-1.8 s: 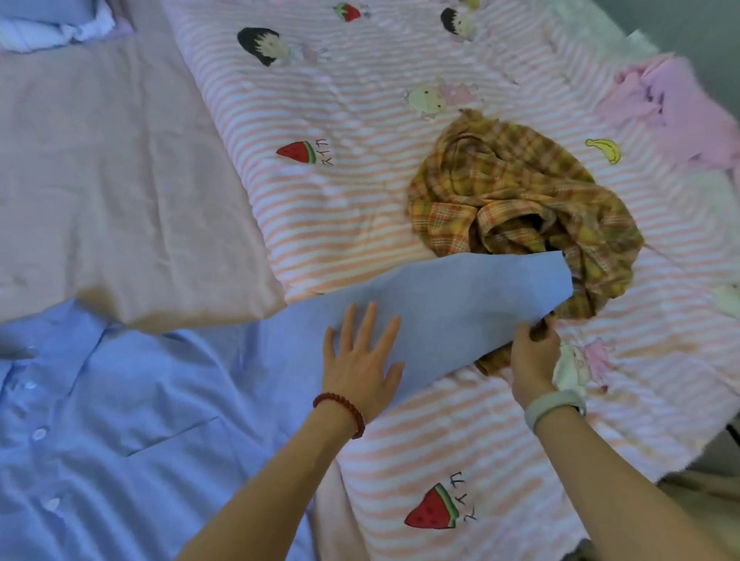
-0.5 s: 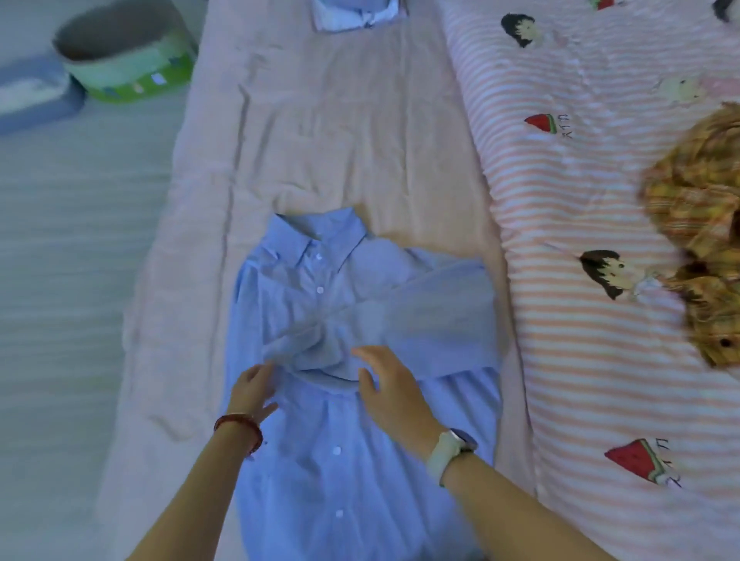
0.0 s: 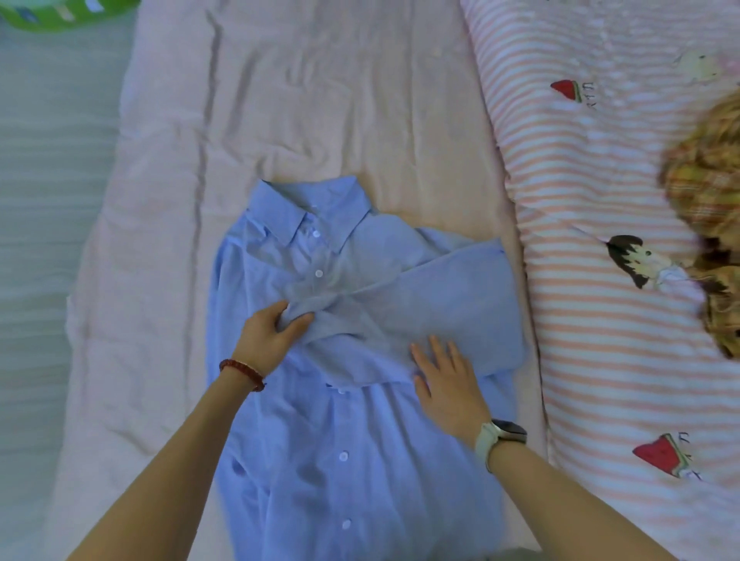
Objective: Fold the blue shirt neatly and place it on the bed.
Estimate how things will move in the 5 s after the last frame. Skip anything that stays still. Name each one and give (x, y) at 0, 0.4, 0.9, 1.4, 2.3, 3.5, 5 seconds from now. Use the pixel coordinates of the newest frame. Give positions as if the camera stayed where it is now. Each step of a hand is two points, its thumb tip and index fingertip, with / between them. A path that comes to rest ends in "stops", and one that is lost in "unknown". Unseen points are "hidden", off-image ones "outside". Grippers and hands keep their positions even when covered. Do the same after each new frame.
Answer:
blue button-up shirt: (358, 393) (364, 383) (360, 386) (345, 394) (276, 418) (164, 480) (362, 374)
left hand: (312, 316)/(298, 331) (225, 329)/(210, 319) (228, 468)/(226, 477) (45, 477)/(37, 503) outside outside (292, 298)/(296, 310)
right hand: (416, 371)/(413, 336) (342, 401)/(335, 371) (284, 445)/(270, 414) (273, 465)/(264, 442) (115, 513)/(101, 473) outside (480, 334)/(478, 314)

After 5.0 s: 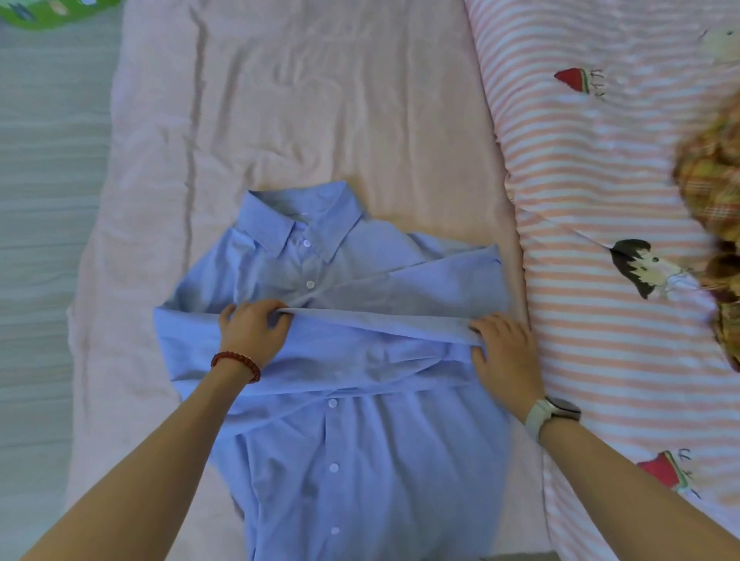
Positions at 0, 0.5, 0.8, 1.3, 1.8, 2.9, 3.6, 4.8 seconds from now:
blue button-up shirt: (353, 387) (348, 390) (360, 392) (348, 403) (344, 406) (336, 407) (327, 430) (331, 380)
left hand: (282, 312)/(285, 324) (288, 339)/(271, 316) (231, 499)/(214, 500) (234, 499)/(222, 538) (207, 524)/(198, 537) outside (228, 400)/(219, 366) (252, 275)/(217, 220)
right hand: (474, 345)/(473, 323) (464, 314)/(458, 281) (353, 527)/(336, 483) outside/(300, 513) outside/(291, 517) outside/(328, 545) (403, 411)/(396, 375) (384, 268)/(392, 225)

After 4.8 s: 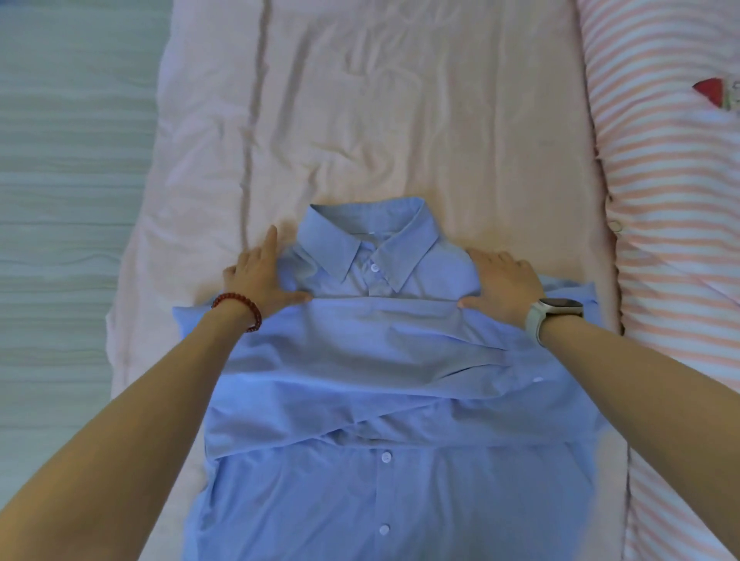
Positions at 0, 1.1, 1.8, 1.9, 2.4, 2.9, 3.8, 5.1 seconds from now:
blue button-up shirt: (393, 422) (403, 426) (402, 424) (400, 427) (405, 426) (398, 422) (405, 410) (404, 525)
left hand: (308, 294)/(273, 228) (358, 312)/(347, 317) (347, 315)/(341, 325) (343, 319)/(338, 336) (330, 314)/(322, 332) (332, 326)/(313, 293) (334, 278)/(314, 248) outside/(320, 560)
right hand: (457, 297)/(468, 248) (601, 312)/(606, 310) (480, 366)/(470, 329) (471, 372)/(459, 339) (471, 377)/(470, 334) (493, 345)/(497, 308) (492, 283)/(501, 247) (547, 545)/(508, 505)

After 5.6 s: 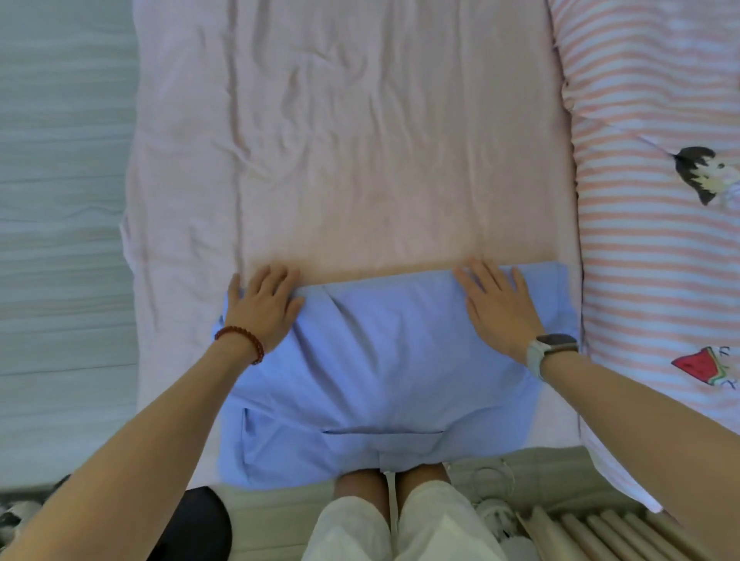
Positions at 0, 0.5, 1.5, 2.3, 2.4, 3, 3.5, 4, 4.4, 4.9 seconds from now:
blue button-up shirt: (393, 370) (390, 370) (394, 364) (369, 267) (364, 232) (368, 292) (365, 297) stops
left hand: (298, 296)/(296, 266) (223, 301)/(225, 297) (300, 297)/(294, 275) (249, 118)/(239, 117) (237, 74)/(228, 73) (244, 357)/(255, 353) (219, 300)/(197, 299) (177, 234)/(172, 237) (213, 239)/(188, 215) (401, 282)/(383, 236)
right hand: (471, 295)/(460, 265) (504, 275)/(510, 272) (518, 278)/(512, 267) (568, 111)/(564, 115) (580, 84)/(578, 86) (521, 372)/(512, 355) (405, 318)/(397, 280) (385, 280)/(382, 248) (424, 253)/(419, 238) (506, 221)/(504, 232)

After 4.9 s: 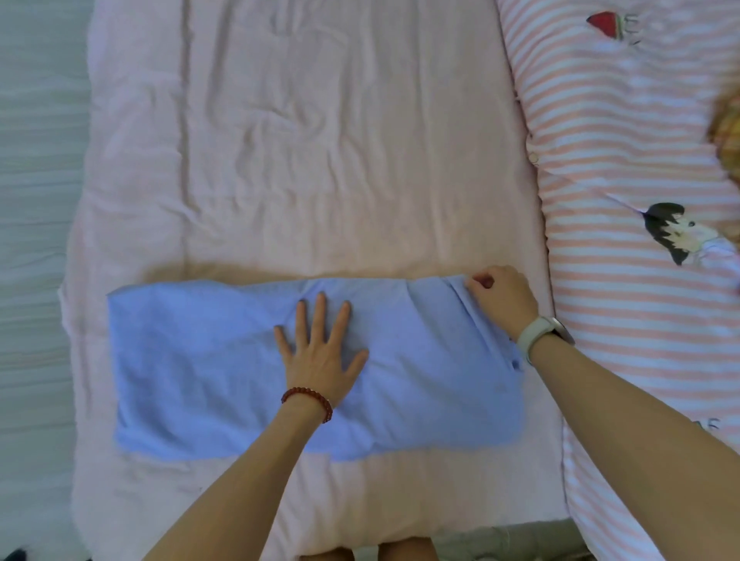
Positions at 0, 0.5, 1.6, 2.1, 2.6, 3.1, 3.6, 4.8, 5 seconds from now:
blue button-up shirt: (318, 364) (325, 360) (323, 362) (301, 384) (207, 381) (218, 376) (220, 378) (209, 382) (178, 387)
left hand: (364, 347)/(343, 298) (361, 346)/(342, 298) (391, 395)/(381, 347) (312, 378)/(309, 354) (125, 399)/(125, 406) (218, 377)/(192, 357) (215, 375)/(228, 366) (172, 423)/(171, 418) (119, 412)/(95, 412)
right hand: (473, 279)/(472, 290) (521, 272)/(513, 266) (489, 365)/(501, 377) (433, 362)/(445, 369) (181, 392)/(171, 369) (295, 372)/(287, 369) (322, 364)/(309, 368) (187, 332)/(192, 317) (147, 308)/(145, 300)

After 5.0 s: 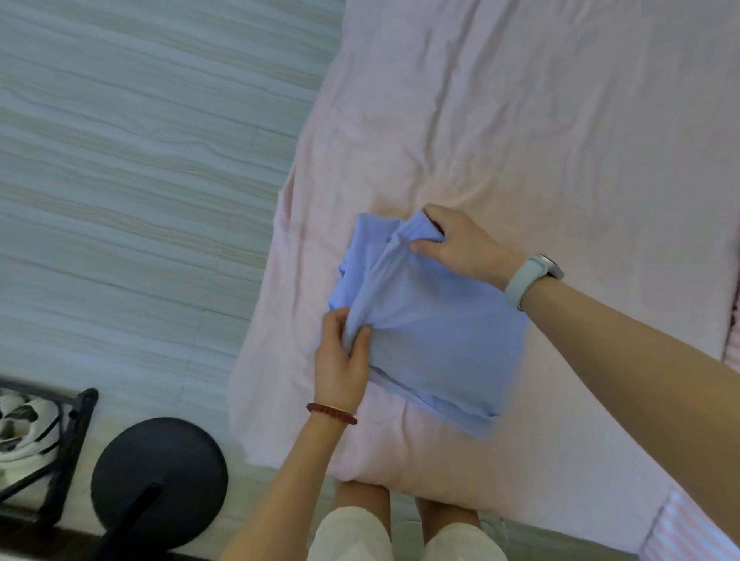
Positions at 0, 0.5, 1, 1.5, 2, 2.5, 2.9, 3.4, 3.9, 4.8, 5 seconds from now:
blue button-up shirt: (428, 324) (426, 321) (426, 320) (418, 316) (422, 315) (419, 316) (425, 326) (406, 405) (88, 280) outside outside
left hand: (363, 324)/(358, 319) (378, 321)/(386, 280) (410, 288)/(410, 252) (405, 286)/(405, 246) (395, 291)/(391, 251) (353, 277)/(336, 265) (371, 279)/(349, 261) (299, 357)/(287, 340) outside outside outside
right hand: (408, 244)/(421, 239) (442, 292)/(432, 261) (468, 288)/(470, 257) (464, 416)/(468, 387) (483, 424)/(491, 433) (509, 348)/(517, 337) (497, 329)/(506, 322) (499, 373)/(509, 355) (213, 267)/(245, 239) outside outside

